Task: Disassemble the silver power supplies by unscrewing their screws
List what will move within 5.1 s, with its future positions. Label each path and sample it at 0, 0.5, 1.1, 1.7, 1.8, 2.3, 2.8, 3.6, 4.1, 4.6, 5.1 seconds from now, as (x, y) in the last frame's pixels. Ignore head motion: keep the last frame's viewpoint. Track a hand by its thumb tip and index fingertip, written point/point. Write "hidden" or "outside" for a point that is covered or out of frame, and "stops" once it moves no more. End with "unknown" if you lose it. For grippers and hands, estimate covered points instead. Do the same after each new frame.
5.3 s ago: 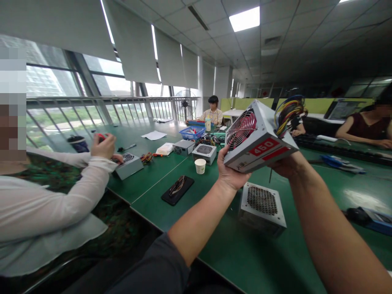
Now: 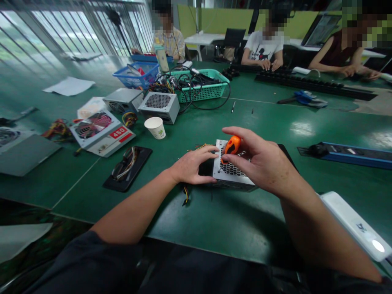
orange and black screwdriver: (230, 149) (224, 150) (223, 154) (220, 154) (220, 154) (217, 153) (215, 153) (218, 150) stops
black smartphone: (285, 154) (285, 154) (285, 154) (285, 154) (285, 154) (285, 154) (285, 154) (284, 160) (278, 157) (276, 154) (275, 152)
white charging cable: (309, 189) (309, 189) (309, 189) (309, 189) (309, 189) (309, 189) hidden hidden (292, 176) stops
left hand: (215, 182)/(222, 160) (221, 172)/(225, 169) (217, 170)/(221, 168) (219, 172)/(222, 173) (219, 172)/(222, 173) (217, 170)/(217, 173) (219, 169)/(218, 170) stops
right hand: (226, 157)/(221, 131) (224, 160)/(216, 133) (223, 162)/(213, 137) (219, 163)/(209, 137) (219, 163)/(209, 137) (222, 163)/(220, 129) (289, 182)/(296, 178) (285, 179)/(292, 175) (283, 177)/(289, 173) unknown

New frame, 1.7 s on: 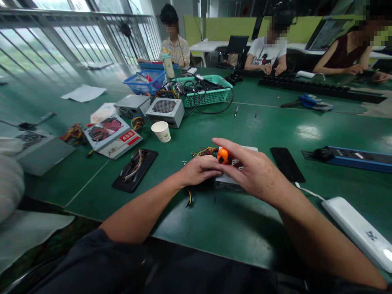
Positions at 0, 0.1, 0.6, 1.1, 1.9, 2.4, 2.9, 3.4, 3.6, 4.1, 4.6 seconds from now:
orange and black screwdriver: (222, 157) (222, 157) (219, 155) (218, 156) (220, 153) (220, 153) (219, 152) (220, 152) (226, 155) (234, 146) (244, 162)
black smartphone: (287, 164) (287, 164) (287, 164) (287, 164) (284, 162) (279, 160) (279, 158) (278, 156) (278, 156) (278, 152) (281, 130)
white charging cable: (309, 192) (309, 192) (309, 192) hidden hidden (295, 180) (294, 180) (292, 181) (295, 183) (303, 190) (303, 190)
left hand: (222, 175)/(224, 175) (222, 175)/(224, 176) (220, 173)/(220, 175) (222, 172)/(221, 173) (222, 171)/(220, 173) (222, 171)/(221, 173) (221, 171)/(223, 172) (221, 172)/(222, 172) (222, 172)/(223, 174) (223, 166)/(226, 166) (226, 168)/(225, 171)
right hand: (222, 166)/(212, 140) (221, 166)/(212, 140) (224, 166)/(223, 133) (293, 186)/(301, 182) (289, 183)/(296, 180) (287, 181)/(293, 177) unknown

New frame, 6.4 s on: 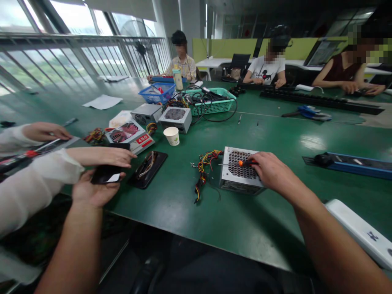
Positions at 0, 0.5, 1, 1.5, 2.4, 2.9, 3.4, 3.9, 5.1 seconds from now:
orange and black screwdriver: (246, 163) (266, 144) (294, 131) (280, 140) (257, 139) (241, 146) (236, 158) (275, 126) (261, 139)
black smartphone: (110, 166) (90, 172) (90, 172) (90, 172) (90, 172) (90, 172) (90, 172) hidden hidden
left hand: (101, 167)/(115, 160) (106, 175)/(116, 170) (195, 166)/(198, 167) (193, 168)/(197, 168) (224, 144)/(227, 144) (226, 159)/(230, 158) (229, 163)/(230, 164) stops
right hand: (252, 164)/(247, 160) (268, 150)/(264, 142) (293, 132)/(289, 127) (282, 142)/(276, 139) (252, 141)/(252, 141) (235, 153)/(236, 146) (233, 164)/(230, 160) (270, 125)/(273, 120) (257, 144)/(257, 140)

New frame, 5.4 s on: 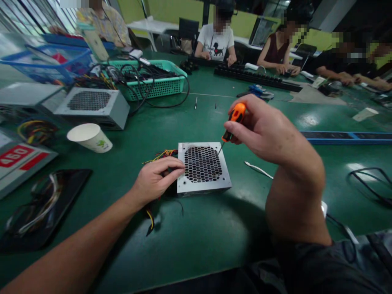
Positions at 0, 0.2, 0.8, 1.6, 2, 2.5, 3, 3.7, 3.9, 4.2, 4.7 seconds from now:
orange and black screwdriver: (233, 123) (247, 138) (237, 164) (231, 136) (225, 139) (218, 137) (215, 137) (212, 147) (214, 140) (217, 136) (220, 134)
right hand: (225, 130)/(227, 120) (241, 147)/(239, 136) (235, 175)/(229, 168) (226, 144)/(226, 136) (220, 148)/(220, 139) (215, 147)/(215, 138) (211, 148)/(210, 138) (211, 156)/(206, 147) (211, 150)/(209, 141) (214, 143)/(213, 138) (216, 140)/(215, 135)

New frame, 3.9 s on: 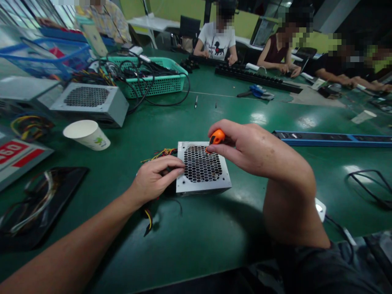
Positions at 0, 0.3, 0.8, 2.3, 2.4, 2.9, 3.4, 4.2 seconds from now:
orange and black screwdriver: (215, 140) (218, 135) (221, 134) (242, 166) (245, 168) (249, 166) (272, 143) (267, 126)
left hand: (182, 171)/(185, 168) (182, 171)/(184, 168) (182, 171)/(184, 168) (182, 170)/(186, 169) (182, 170)/(186, 169) (183, 170)/(185, 168) (182, 173)/(186, 170) (203, 162)/(204, 162)
right hand: (211, 149)/(210, 141) (215, 143)/(214, 137) (217, 139)/(216, 135) (239, 175)/(231, 169) (241, 176)/(232, 172) (247, 175)/(241, 167) (266, 152)/(262, 140) (256, 130)/(259, 116)

